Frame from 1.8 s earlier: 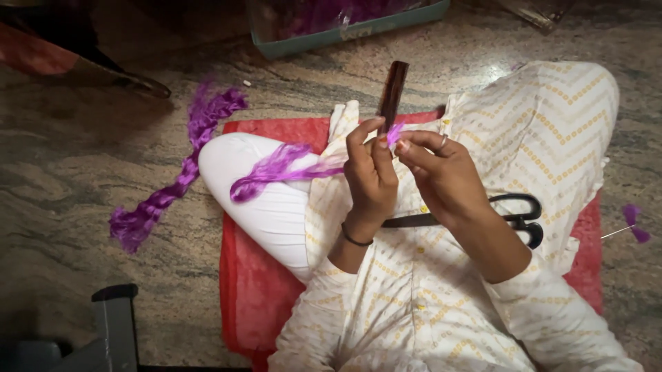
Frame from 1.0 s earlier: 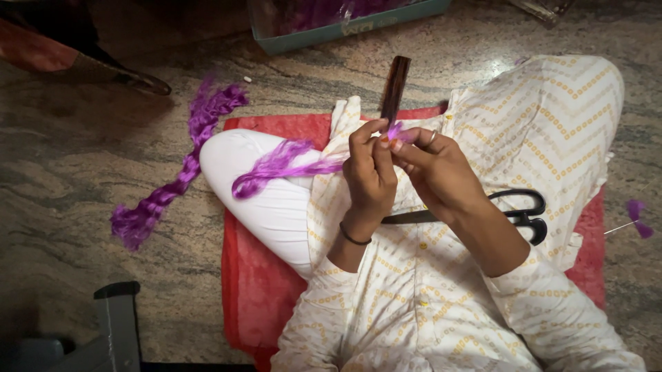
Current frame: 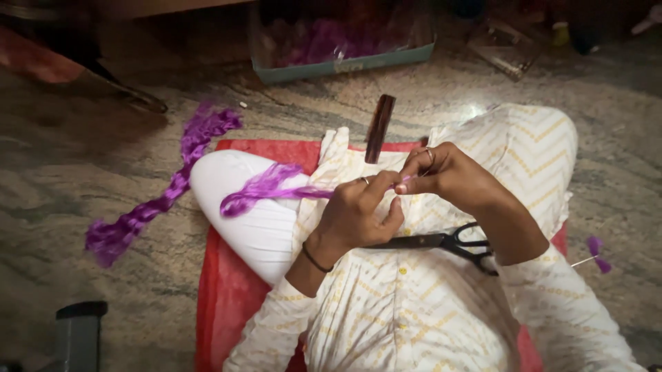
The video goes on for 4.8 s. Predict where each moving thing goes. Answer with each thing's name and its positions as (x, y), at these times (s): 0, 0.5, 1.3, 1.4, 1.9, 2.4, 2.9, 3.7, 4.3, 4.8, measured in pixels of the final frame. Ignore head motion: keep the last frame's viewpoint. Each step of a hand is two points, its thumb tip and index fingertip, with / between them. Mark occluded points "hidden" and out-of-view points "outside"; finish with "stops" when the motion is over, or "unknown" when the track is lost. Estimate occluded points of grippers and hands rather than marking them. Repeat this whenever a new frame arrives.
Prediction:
loose purple silk thread strand: (290, 190) (292, 194) (289, 192) (288, 191) (289, 192) (285, 194) (285, 193) (284, 198) stops
metal sewing needle: hidden hidden (414, 151) (415, 151) (415, 156) (402, 170) (389, 182) (392, 188) hidden hidden
left hand: (400, 194)/(397, 179) (385, 168)/(384, 162) (376, 150)/(381, 149) (378, 151)/(383, 150) (377, 152)/(380, 151) (367, 141)/(373, 146) (370, 152)/(374, 158) (388, 158)/(386, 146) (384, 154)/(384, 147) (381, 150)/(377, 148)
right hand: (403, 187)/(399, 186) (417, 168)/(411, 156) (404, 151)/(403, 146) (405, 151)/(401, 149) (400, 155)/(399, 151) (386, 155)/(387, 151) (384, 157)/(379, 141) (394, 149)/(392, 153) (396, 147)/(391, 152) (392, 150)/(390, 145)

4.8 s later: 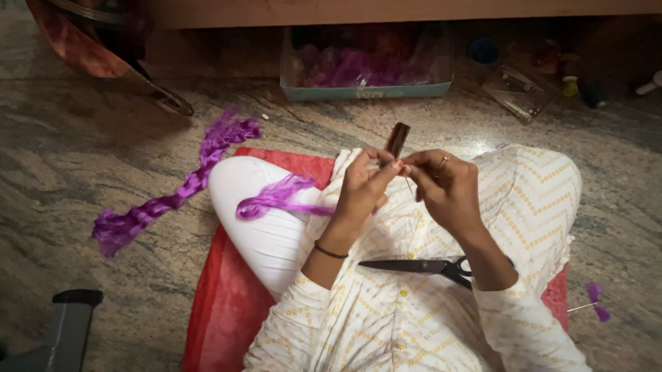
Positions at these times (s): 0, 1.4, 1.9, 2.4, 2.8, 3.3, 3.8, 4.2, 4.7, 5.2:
loose purple silk thread strand: (300, 206) (300, 198) (302, 203) (375, 158) (378, 146) (390, 129) (431, 112) (440, 93) (443, 88) (456, 76)
metal sewing needle: hidden hidden (402, 162) (432, 118) (439, 116) (459, 97) (460, 68) (455, 48) (455, 32) outside
left hand: (396, 166)/(392, 164) (399, 162)/(395, 155) (389, 157)/(392, 159) (359, 183)/(356, 183) (297, 200)/(302, 199) (301, 185)/(305, 185) (370, 160)/(372, 159) (416, 147)/(419, 144) (425, 144)/(429, 140) (430, 157)/(436, 152)
right hand: (406, 167)/(404, 163) (407, 168)/(406, 161) (403, 164)/(407, 160) (437, 123)/(437, 124) (443, 119)/(445, 120) (465, 102)/(465, 103) (492, 76)/(475, 65) (502, 51)/(477, 50) (498, 39)/(481, 35) (541, 13)/(507, 3)

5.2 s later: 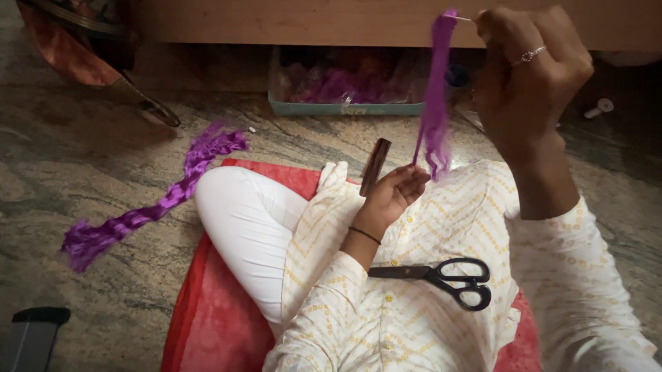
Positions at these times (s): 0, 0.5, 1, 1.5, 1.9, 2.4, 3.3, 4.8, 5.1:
loose purple silk thread strand: (435, 95) (393, 149) (333, 167) (332, 170) (348, 162) (562, 198) (493, 227) (483, 207) (473, 208)
metal sewing needle: (461, 19) (426, 92) (379, 122) (338, 148) hidden hidden (438, 212) hidden hidden
dark brown comb: (374, 167) (374, 167) (374, 167) (368, 170) (508, 127) (633, 202) (575, 233) (536, 190) (514, 191)
left hand: (408, 172)/(413, 168) (371, 141)/(363, 119) (331, 151)/(333, 148) (327, 167)/(326, 160) (429, 142)/(430, 138) (510, 203)/(519, 200) (437, 224)/(444, 225) (418, 207)/(420, 204) (411, 217)/(416, 206)
right hand: (509, 37)/(485, 27) (415, 112)/(414, 106) (377, 145)/(370, 136) (382, 166)/(375, 162) (497, 159)/(499, 165) (610, 225)/(599, 225) (565, 232)/(576, 228) (545, 198)/(551, 197) (531, 196)/(526, 203)

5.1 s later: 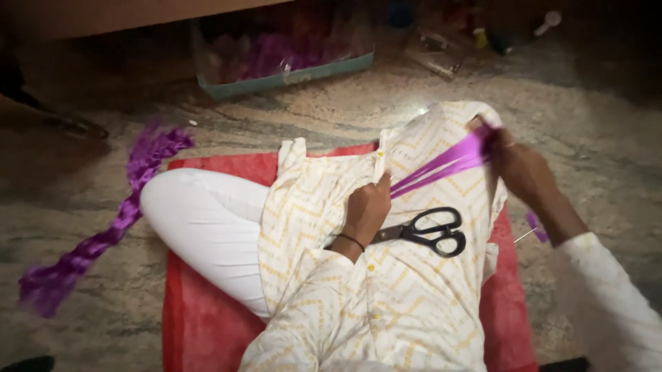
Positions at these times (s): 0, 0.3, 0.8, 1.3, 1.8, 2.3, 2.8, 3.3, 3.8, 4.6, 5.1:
loose purple silk thread strand: (447, 164) (453, 159) (450, 158) (449, 155) (445, 151) (440, 154) (438, 154) (445, 158) stops
dark brown comb: (484, 139) (558, 108) (532, 124) (513, 134) (450, 168) (483, 150) (450, 149) (499, 117) (528, 108) (445, 163) (515, 111)
right hand: (502, 141)/(498, 148) (521, 136)/(532, 126) (515, 136)/(521, 134) (511, 147)/(510, 144) (461, 167)/(461, 150) (482, 152)/(482, 146) (478, 166)/(473, 145) (500, 135)/(502, 126) (522, 122)/(524, 121) (473, 157)/(466, 148) (505, 130)/(508, 125)

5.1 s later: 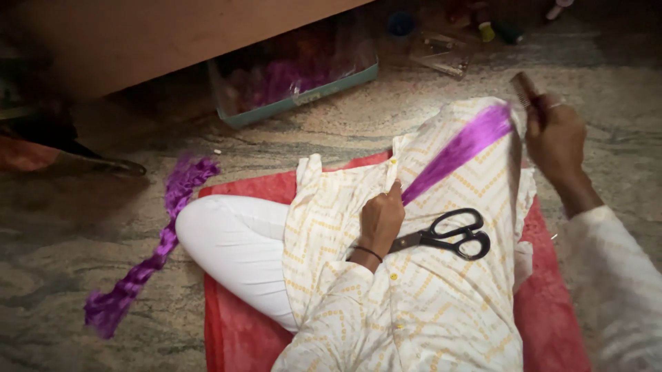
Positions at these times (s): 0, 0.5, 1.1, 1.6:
dark brown comb: (528, 97) (522, 104) (511, 102) (511, 113)
left hand: (396, 194)/(397, 183) (386, 196)/(386, 188) stops
right hand: (519, 118)/(522, 112) (520, 121)/(521, 116) (523, 113)/(523, 109) (513, 126)/(518, 130)

